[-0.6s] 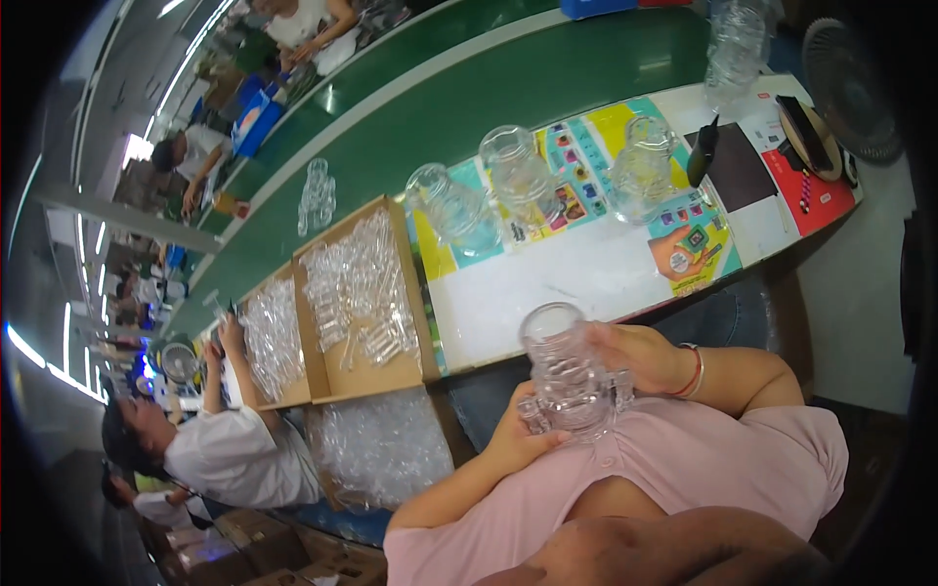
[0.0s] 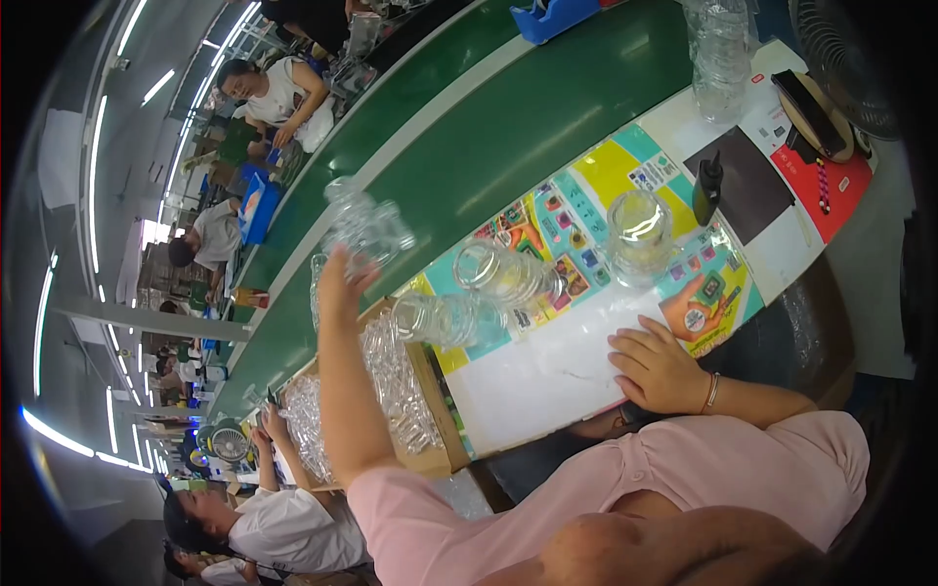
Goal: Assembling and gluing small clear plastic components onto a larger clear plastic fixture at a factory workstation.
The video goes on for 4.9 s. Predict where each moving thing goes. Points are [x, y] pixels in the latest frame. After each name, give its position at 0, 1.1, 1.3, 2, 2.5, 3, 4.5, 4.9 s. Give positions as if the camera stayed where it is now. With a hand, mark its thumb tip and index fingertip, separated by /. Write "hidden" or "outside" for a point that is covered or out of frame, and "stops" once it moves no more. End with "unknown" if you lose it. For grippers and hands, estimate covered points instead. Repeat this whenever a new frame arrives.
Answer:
clear plastic robot-shaped fixture with arms: [366, 230] [432, 197] stops
small clear plastic arm piece: hidden hidden hidden [324, 439] [501, 446] [549, 408] [566, 374] [566, 376]
black glue bottle: [708, 189] [708, 189] [708, 189] [708, 189] [708, 189] [707, 178] [674, 332] [672, 331]
left hand: [341, 249]/[348, 249] [348, 444]/[339, 438] [350, 462]/[343, 459] [327, 437]/[327, 432] [468, 449]/[456, 425] [506, 415]/[504, 389] [549, 391]/[545, 375] [550, 392]/[546, 376]
right hand: [626, 382]/[618, 361] [631, 367]/[621, 347] [629, 364]/[620, 344] unknown

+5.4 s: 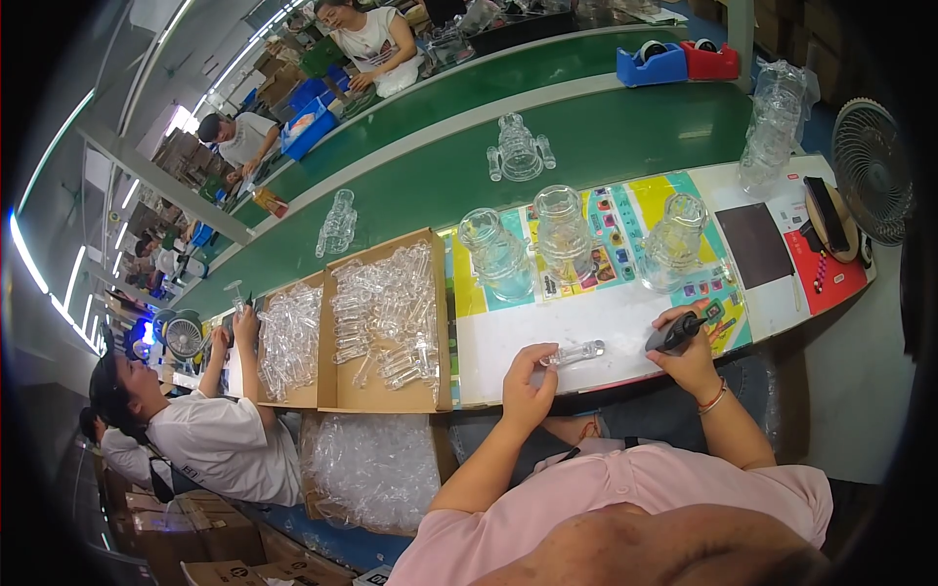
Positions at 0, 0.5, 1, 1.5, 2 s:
left hand: [551, 367]/[555, 347] [548, 371]/[552, 355] [537, 370]/[538, 354] [536, 365]/[535, 348] [533, 361]/[534, 345]

